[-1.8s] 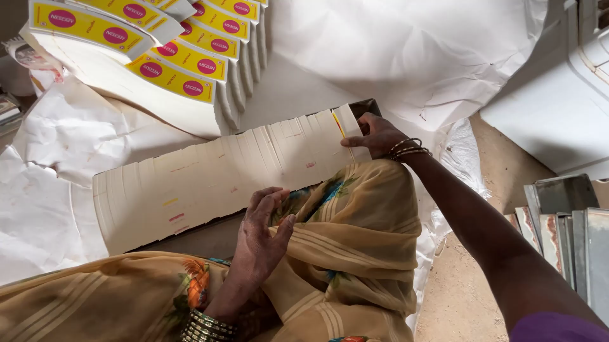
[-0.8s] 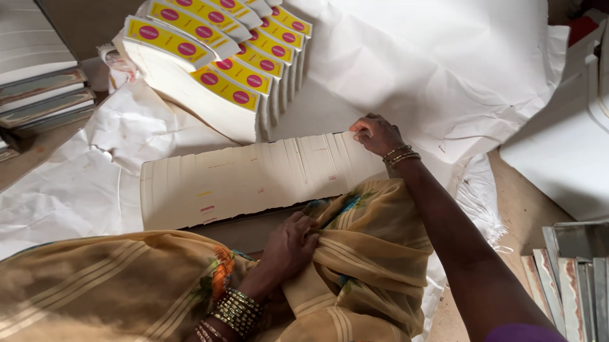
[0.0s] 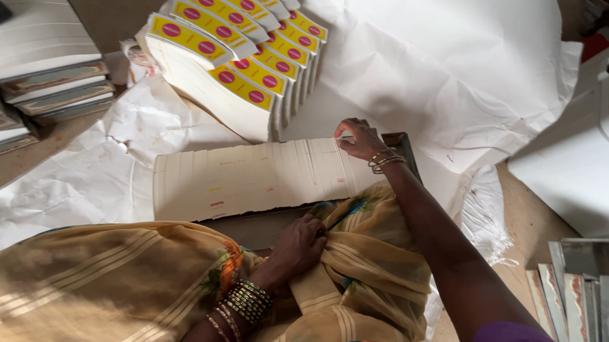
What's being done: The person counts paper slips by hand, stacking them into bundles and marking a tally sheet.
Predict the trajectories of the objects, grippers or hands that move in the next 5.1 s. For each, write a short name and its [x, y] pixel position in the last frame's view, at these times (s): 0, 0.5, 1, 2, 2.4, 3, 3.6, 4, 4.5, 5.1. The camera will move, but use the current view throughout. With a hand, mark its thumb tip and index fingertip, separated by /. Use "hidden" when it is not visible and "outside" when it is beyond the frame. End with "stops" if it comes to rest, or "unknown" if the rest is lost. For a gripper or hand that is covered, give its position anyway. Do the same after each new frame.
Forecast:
bundle of yellow printed paper slips: [188, 41] [188, 41] [188, 41] [181, 40] [180, 43] [191, 56] [188, 61] [155, 120] [350, 210] [403, 217]
left hand: [324, 240]/[322, 232] [325, 244]/[318, 224] [315, 251]/[304, 246] [178, 25]/[152, 12] [179, 70]/[171, 23] [169, 73]/[182, 40] [167, 71]/[177, 50] [132, 133]/[126, 102] [319, 230]/[325, 196] [375, 224]/[380, 203]
right hand: [339, 145]/[338, 137] [339, 147]/[338, 140] [339, 143]/[339, 129] [215, 16]/outside [203, 20]/[211, 5] [212, 31]/[216, 13] [210, 33]/[214, 13] [196, 10]/[206, 8] [358, 227]/[362, 201] [418, 235]/[444, 203]

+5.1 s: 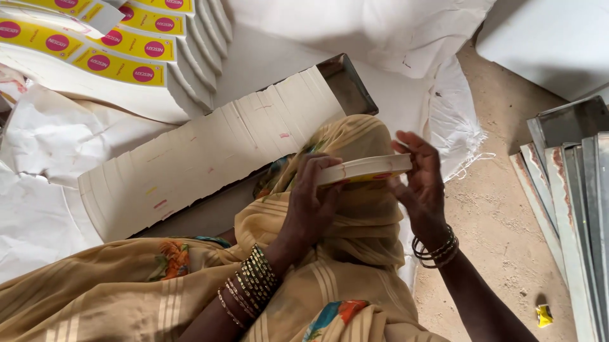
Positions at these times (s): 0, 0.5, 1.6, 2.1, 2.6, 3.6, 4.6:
bundle of yellow printed paper slips: [364, 169] [361, 168] [357, 171] [363, 168] [362, 168] [396, 78] [343, 99]
left hand: [340, 184]/[336, 161] [343, 182]/[336, 167] [328, 182]/[338, 148] [341, 180]/[335, 164] [342, 176]/[333, 156] [307, 146]/[288, 118] [298, 197]/[291, 183]
right hand: [390, 181]/[409, 136] [390, 189]/[412, 137] [379, 180]/[390, 135] [391, 174]/[408, 137] [394, 179]/[401, 143] [408, 103]/[421, 94] [355, 110]/[361, 107]

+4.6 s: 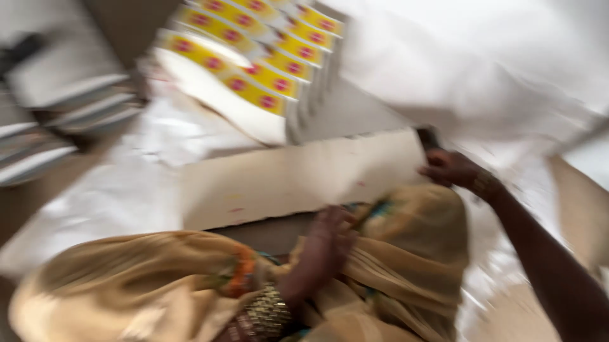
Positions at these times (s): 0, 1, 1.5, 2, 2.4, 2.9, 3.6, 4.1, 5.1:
bundle of yellow printed paper slips: hidden [223, 41] [223, 43] [222, 45] [220, 42] [216, 39] [216, 39] [212, 33] [212, 33]
left hand: [352, 235]/[349, 221] [190, 19]/[182, 19] [208, 26]/[174, 16] [204, 28]/[184, 29] [205, 20]/[194, 28] [209, 19]/[206, 27] [206, 21]/[209, 30] [252, 17]/outside [260, 23]/[249, 0]
right hand: [419, 170]/[423, 168] [260, 13]/outside [260, 23]/[263, 2] [259, 27]/[262, 6] [258, 26]/[261, 6] [256, 27]/[259, 8] [257, 31]/[258, 12] outside outside

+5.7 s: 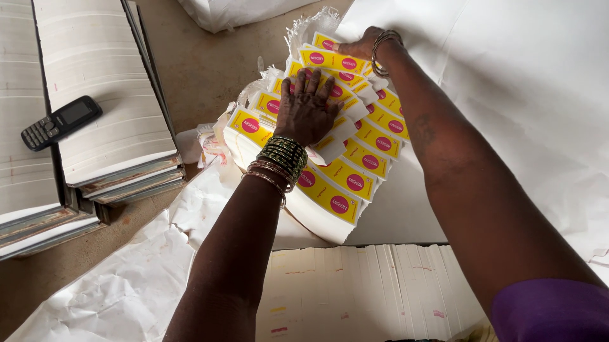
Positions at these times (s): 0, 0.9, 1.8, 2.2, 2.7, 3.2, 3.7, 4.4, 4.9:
bundle of yellow printed paper slips: [339, 55] [340, 48] [340, 38] [327, 45] outside [372, 265] [289, 287] [328, 266] [309, 284]
left hand: [339, 104]/[331, 76] [340, 103]/[332, 76] [339, 97]/[327, 73] [337, 99]/[330, 78] [327, 100]/[323, 81] [312, 262]/[331, 247] [295, 283]/[308, 266] [306, 290]/[272, 235] [307, 275]/[298, 250]
right hand: [336, 51]/[370, 49] [345, 67]/[363, 48] [349, 56]/[370, 40] [343, 62]/[348, 42] [434, 14]/outside [368, 257]/[359, 238] [304, 290]/[315, 268] [338, 256]/[344, 228] [316, 273]/[326, 254]

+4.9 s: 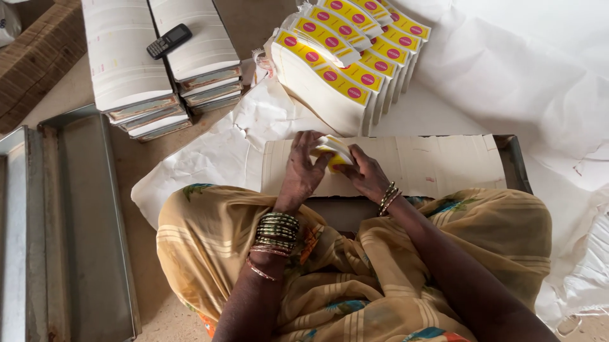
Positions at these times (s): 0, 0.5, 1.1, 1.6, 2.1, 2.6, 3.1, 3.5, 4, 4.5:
bundle of yellow printed paper slips: [332, 152] [338, 160] [343, 165] [338, 159] [344, 152] [339, 160] [345, 155] [341, 156] [342, 157] [348, 156]
left hand: [331, 155]/[324, 133] [317, 171]/[318, 153] [325, 178]/[319, 151] [321, 177]/[319, 151] [324, 166]/[322, 155] [321, 173]/[318, 148] [337, 162]/[326, 149] [331, 158]/[321, 148] [318, 170]/[319, 154] [326, 165]/[320, 152]
right hand: [338, 169]/[346, 156] [350, 173]/[348, 142] [361, 171]/[361, 133] [351, 175]/[349, 137] [352, 158]/[350, 132] [360, 175]/[353, 140] [357, 167]/[361, 149] [357, 167]/[360, 153] [361, 168]/[354, 137] [369, 163]/[366, 143]

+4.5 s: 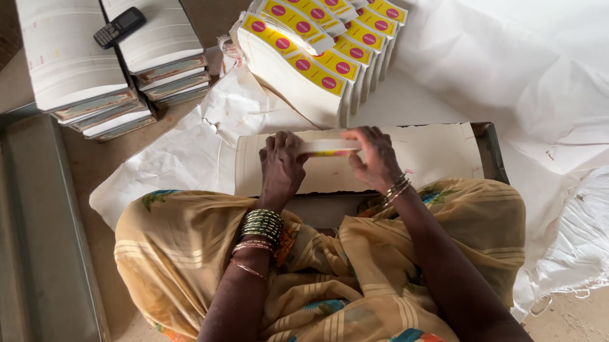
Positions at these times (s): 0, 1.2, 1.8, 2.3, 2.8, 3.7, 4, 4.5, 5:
bundle of yellow printed paper slips: [328, 147] [499, 128] [473, 158] [468, 157] [473, 162] hidden hidden hidden hidden
bundle of yellow printed paper slips: hidden hidden [326, 0] [326, 0] [326, 0] [333, 7] [329, 3] outside outside
left hand: [306, 157]/[300, 144] [311, 147]/[305, 129] [313, 155]/[309, 141] [312, 154]/[308, 143] [315, 153]/[312, 139] [320, 43]/[311, 19] [318, 43]/[310, 20] [322, 46]/[313, 23] [319, 49]/[308, 21]
right hand: [350, 154]/[346, 133] [510, 128]/[520, 120] [469, 161]/[479, 157] [470, 144]/[484, 140] [460, 140]/[462, 126] outside/[351, 4] outside [330, 5]/[341, 3] [322, 15]/[324, 4]

